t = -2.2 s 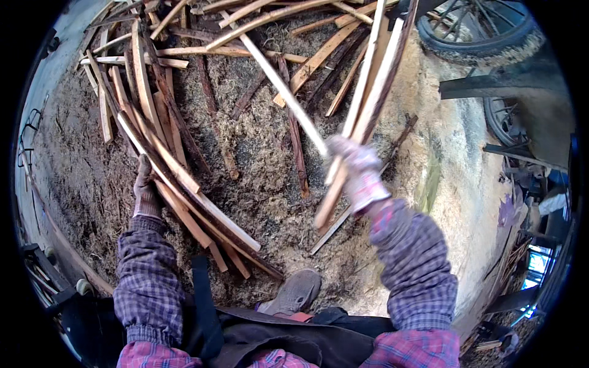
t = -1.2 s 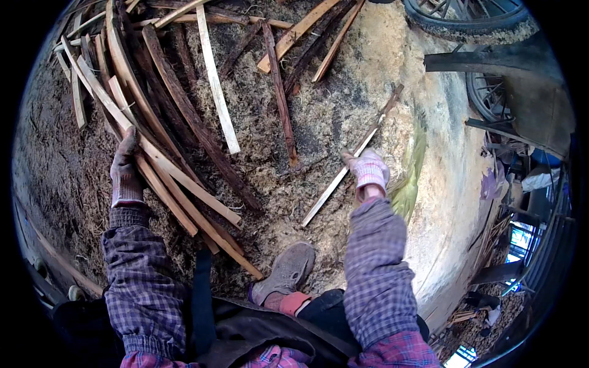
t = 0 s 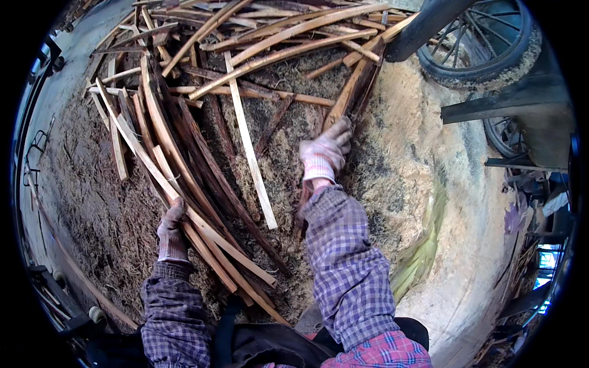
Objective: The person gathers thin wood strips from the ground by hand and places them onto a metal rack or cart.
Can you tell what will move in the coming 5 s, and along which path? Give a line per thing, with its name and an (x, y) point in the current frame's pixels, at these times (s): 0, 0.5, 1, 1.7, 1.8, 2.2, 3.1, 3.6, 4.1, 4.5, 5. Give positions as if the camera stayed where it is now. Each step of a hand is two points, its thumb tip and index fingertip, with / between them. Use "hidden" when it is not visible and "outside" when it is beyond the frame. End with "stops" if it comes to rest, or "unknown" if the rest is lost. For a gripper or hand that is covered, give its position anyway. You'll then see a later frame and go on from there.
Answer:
large bundle of wood strips: (189, 193) (195, 193) (195, 193) (189, 201) (196, 196) (193, 195) (187, 205) (188, 193) (196, 183) (193, 183) (192, 190)
thin pale and brown wood strip: (367, 185) (364, 212) (383, 223) hidden hidden hidden hidden hidden hidden hidden hidden
handful of dark and tan wood strips: (342, 115) (391, 136) (405, 135) (336, 191) (276, 170) hidden hidden hidden hidden hidden hidden
handful of bark-edged wood strips: hidden hidden hidden (385, 102) (385, 102) (385, 102) (378, 131) (379, 177) (219, 121) hidden hidden
left hand: (173, 198)/(183, 199) (174, 195)/(182, 194) (174, 194)/(179, 189) (175, 192)/(182, 188) (171, 192)/(179, 190) (175, 202)/(183, 201) (160, 210)/(166, 206) (173, 194)/(179, 190) (181, 192)/(182, 191) (184, 206)/(182, 209) (179, 233)/(173, 229)
right hand: (313, 146)/(352, 123) (368, 176)/(397, 168) (388, 180)/(406, 170) (335, 263)/(337, 233) (273, 223)/(285, 185) (316, 179)/(313, 168) (362, 134)/(397, 133) (373, 225)/(380, 216) (267, 205)/(281, 164) (285, 114)/(289, 59) (328, 40)/(320, 5)

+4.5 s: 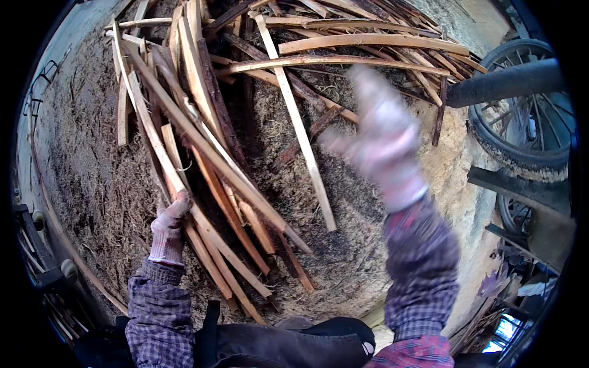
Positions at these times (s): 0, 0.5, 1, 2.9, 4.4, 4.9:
large bundle of wood strips: (198, 166) (194, 167) (198, 159) (231, 167) (222, 176) (236, 174)
handful of long tan wood strips: (354, 51) (352, 33) (360, 34) hidden hidden hidden
small handful of brown wood strips: hidden hidden hidden (402, 63) (373, 226) (273, 107)
slim tan wood strip: hidden hidden hidden (433, 63) (444, 220) (399, 181)
left hand: (182, 192)/(178, 190) (169, 212)/(164, 204) (169, 206)/(170, 199) (190, 195)/(182, 190) (185, 184)/(192, 177) (198, 182)/(202, 175)
right hand: (331, 134)/(359, 70) (396, 57)/(400, 16) (395, 61)/(407, 22) (380, 87)/(416, 71) (365, 293)/(384, 278) (300, 192)/(325, 142)

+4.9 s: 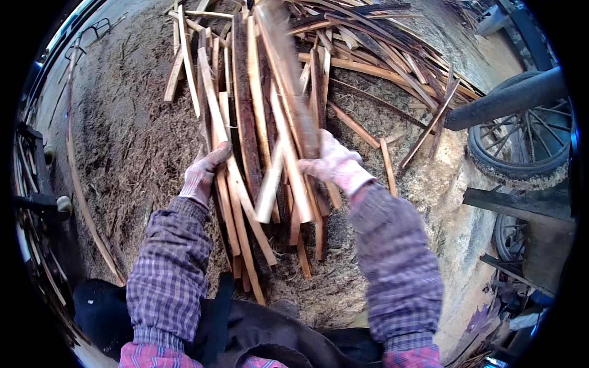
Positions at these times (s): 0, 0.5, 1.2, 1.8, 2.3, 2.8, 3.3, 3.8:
large bundle of wood strips: (253, 147) (263, 154) (254, 150) (246, 151) (262, 153) (238, 136) (233, 169) (229, 180)
slim tan wood strip: (388, 167) (393, 200) hidden hidden hidden hidden hidden hidden
dark bark strip: (330, 133) (330, 133) (335, 106) hidden hidden hidden hidden hidden
left hand: (222, 144)/(223, 144) (212, 147)/(211, 147) (204, 151)/(209, 156) (213, 148)/(215, 148) (233, 173)/(225, 167) (212, 164)/(221, 162) (192, 194)/(206, 201) (186, 201)/(194, 204)
right hand: (306, 166)/(330, 133) (392, 242)/(406, 244) (324, 112)/(334, 109) (302, 111)/(280, 125) (320, 163)/(301, 169) (295, 164)/(283, 164) (267, 207)/(258, 206) (265, 214)/(255, 214)

